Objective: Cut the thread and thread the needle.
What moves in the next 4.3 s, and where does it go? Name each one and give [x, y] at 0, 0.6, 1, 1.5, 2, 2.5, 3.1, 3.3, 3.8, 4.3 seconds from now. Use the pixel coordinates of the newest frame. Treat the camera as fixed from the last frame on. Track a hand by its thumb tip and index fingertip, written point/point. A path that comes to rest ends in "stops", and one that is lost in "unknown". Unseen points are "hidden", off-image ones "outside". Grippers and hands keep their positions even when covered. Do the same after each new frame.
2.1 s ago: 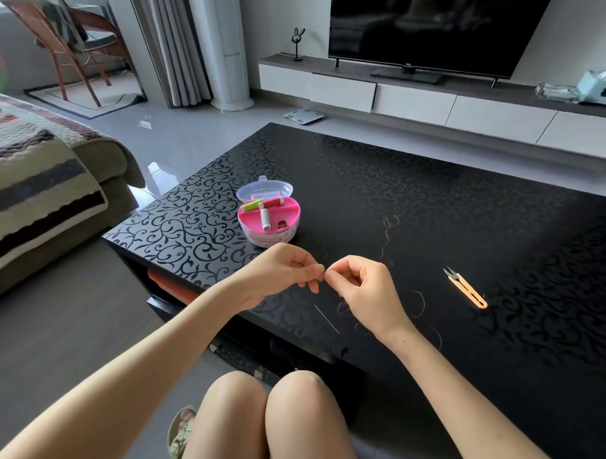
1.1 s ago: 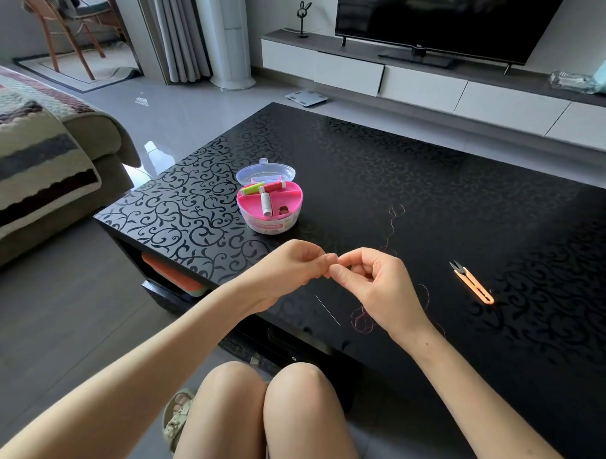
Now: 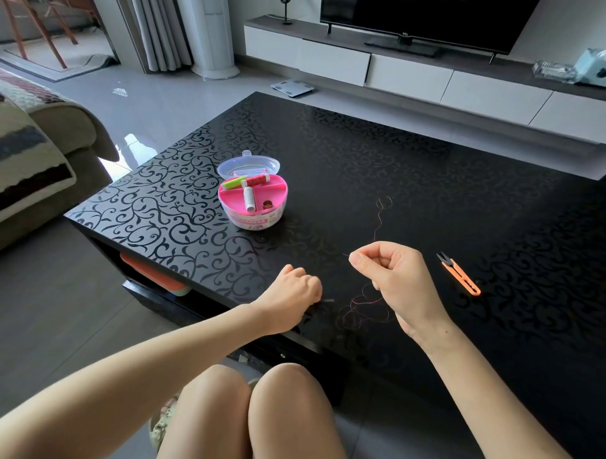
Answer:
silver sewing needle: [323, 300] [335, 263] [335, 262] [327, 272] stops
length of red thread: [361, 310] [355, 303] [350, 303] stops
left hand: [305, 287]/[313, 298] [338, 258]/[339, 255] [336, 257]/[336, 256] [330, 265]/[331, 266] stops
right hand: [349, 253]/[349, 258] [351, 235]/[348, 241] [338, 239]/[335, 245] [329, 251]/[328, 257] stops

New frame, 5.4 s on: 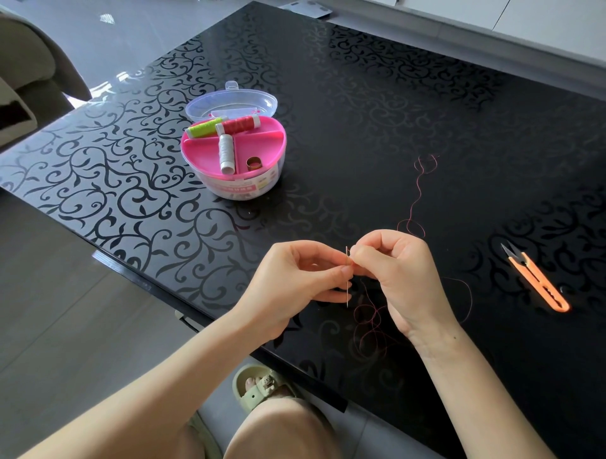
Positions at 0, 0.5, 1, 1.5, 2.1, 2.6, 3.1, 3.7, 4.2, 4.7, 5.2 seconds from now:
silver sewing needle: [347, 276] [347, 275] [347, 276] [348, 276] [348, 275] [349, 275] [348, 274] [343, 265] [337, 272] [373, 297] [410, 307]
length of red thread: [369, 329] [371, 328] [371, 329] [372, 328] [371, 328] [371, 330] [370, 330] [370, 330] [370, 333] [369, 345] [404, 396]
left hand: [351, 271]/[355, 267] [349, 271]/[353, 266] [352, 271]/[356, 266] [352, 271]/[355, 266] [354, 271]/[355, 267] [354, 272]/[356, 266] [353, 267]/[355, 262] [348, 258]/[350, 253] [339, 236]/[344, 241] [301, 184]/[310, 205] [264, 173]/[276, 160]
right hand: [348, 248]/[348, 258] [352, 251]/[350, 260] [351, 249]/[349, 260] [353, 248]/[350, 259] [353, 248]/[352, 260] [351, 247]/[353, 260] [347, 241]/[346, 253] [342, 237]/[338, 245] [333, 242]/[320, 254] [348, 251]/[358, 276] [380, 264]/[387, 277]

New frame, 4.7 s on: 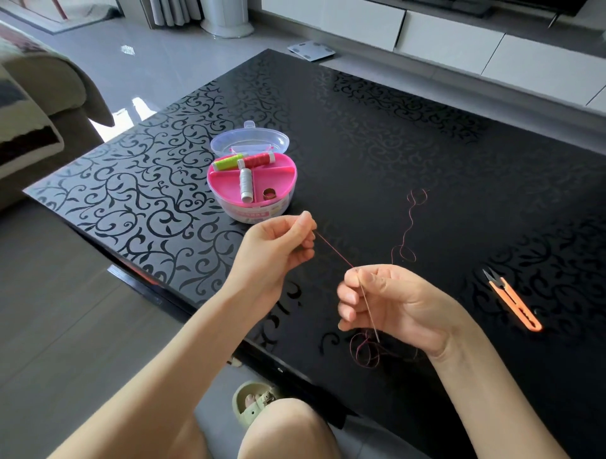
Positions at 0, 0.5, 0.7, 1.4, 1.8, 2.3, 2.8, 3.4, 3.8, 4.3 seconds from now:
silver sewing needle: [368, 308] [407, 338] [419, 349] [382, 179] [406, 44] hidden hidden hidden outside [595, 202]
length of red thread: [365, 348] [390, 378] [394, 384] [372, 389] [405, 331] [386, 276] hidden [453, 147] [385, 228] [349, 243]
left hand: [311, 214]/[318, 232] [283, 205]/[292, 195] [370, 262]/[377, 232] [387, 203]/[406, 213] [395, 125]/[410, 172] [461, 9]/[497, 60] [484, 119]/[493, 26] [377, 250]/[381, 270] [269, 280]/[255, 297] [209, 272]/[193, 275]
right hand: [350, 270]/[357, 291] [373, 279]/[379, 290] [376, 281]/[375, 283] [374, 222]/[375, 228] [421, 188]/[401, 165] unknown

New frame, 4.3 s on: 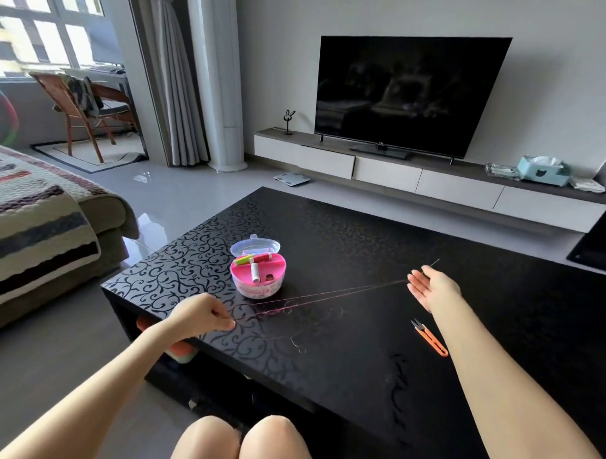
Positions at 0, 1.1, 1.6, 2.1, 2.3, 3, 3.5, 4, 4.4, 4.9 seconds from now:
silver sewing needle: [428, 268] [411, 276] [429, 272] [409, 282] stops
length of red thread: [317, 300] [321, 321] [314, 318] [314, 318] [315, 316] [289, 322] [292, 311] [296, 328] [294, 326] [315, 342]
left hand: [237, 321]/[227, 324] [224, 331]/[215, 333] [192, 321]/[192, 344] [184, 306]/[196, 326] [196, 296]/[207, 312] [227, 271]/[239, 283] [279, 284]/[281, 282] [306, 273]/[304, 290] [304, 268]/[297, 283] [261, 260]/[260, 276]
right hand: [419, 268]/[413, 270] [400, 279]/[403, 282] [417, 277]/[417, 279] [412, 278]/[414, 280] [412, 284]/[414, 285] [320, 304]/[323, 306] [307, 282]/[305, 289] [299, 284]/[304, 285] [297, 275]/[310, 274] [302, 303]/[301, 313]

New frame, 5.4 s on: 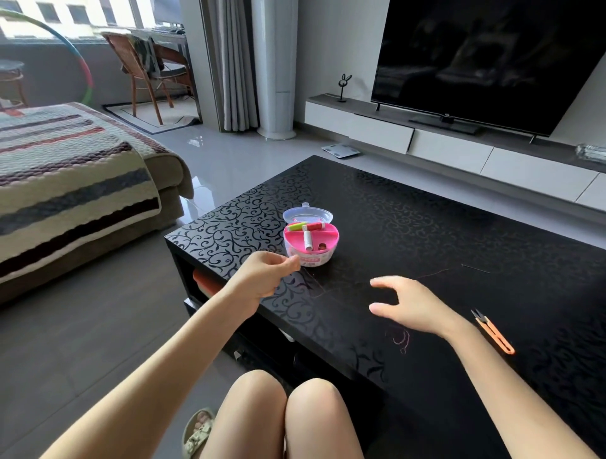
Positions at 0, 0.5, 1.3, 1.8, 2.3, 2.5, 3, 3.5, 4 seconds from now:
length of red thread: [401, 339] [313, 301] [352, 326] [352, 335] [340, 332] [339, 334] [342, 334] [354, 335] [357, 331]
left hand: [301, 254]/[300, 269] [306, 269]/[305, 287] [294, 288]/[292, 306] [295, 284]/[295, 297] [320, 291]/[318, 303] [321, 291]/[322, 307] [330, 286]/[325, 308] [330, 286]/[316, 311] [300, 260]/[314, 292]
right hand: [370, 307]/[366, 286] [310, 282]/[309, 295] [325, 290]/[333, 301] [338, 300]/[340, 304] [312, 298]/[313, 301] [315, 295]/[316, 300] [317, 298]/[321, 300] [324, 295]/[314, 304] [338, 295]/[341, 306]

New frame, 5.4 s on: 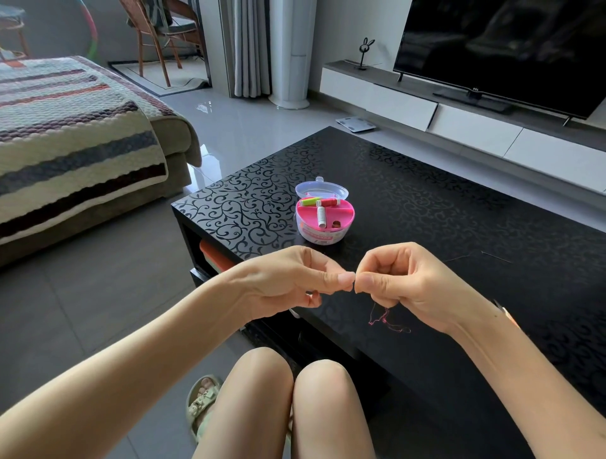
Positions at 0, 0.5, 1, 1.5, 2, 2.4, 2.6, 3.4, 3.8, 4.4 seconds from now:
length of red thread: [384, 320] [437, 267] [388, 317] [390, 305] [387, 313] [386, 315] [386, 318] [388, 323] [392, 313] [396, 307]
left hand: [360, 297]/[342, 297] [356, 244]/[357, 250] [354, 264]/[343, 267] [345, 274]/[324, 268] [346, 279]/[323, 269] [353, 281]/[328, 271] [356, 282]/[331, 272] [335, 273]/[328, 265] [316, 267]/[333, 284] [350, 268]/[374, 283]
right hand: [354, 280]/[356, 293] [335, 268]/[323, 277] [351, 266]/[351, 281] [360, 258]/[363, 272] [356, 268]/[361, 283] [354, 270]/[359, 284] [353, 272]/[357, 286] [371, 265]/[372, 282] [372, 268]/[376, 282] [380, 258]/[386, 264]

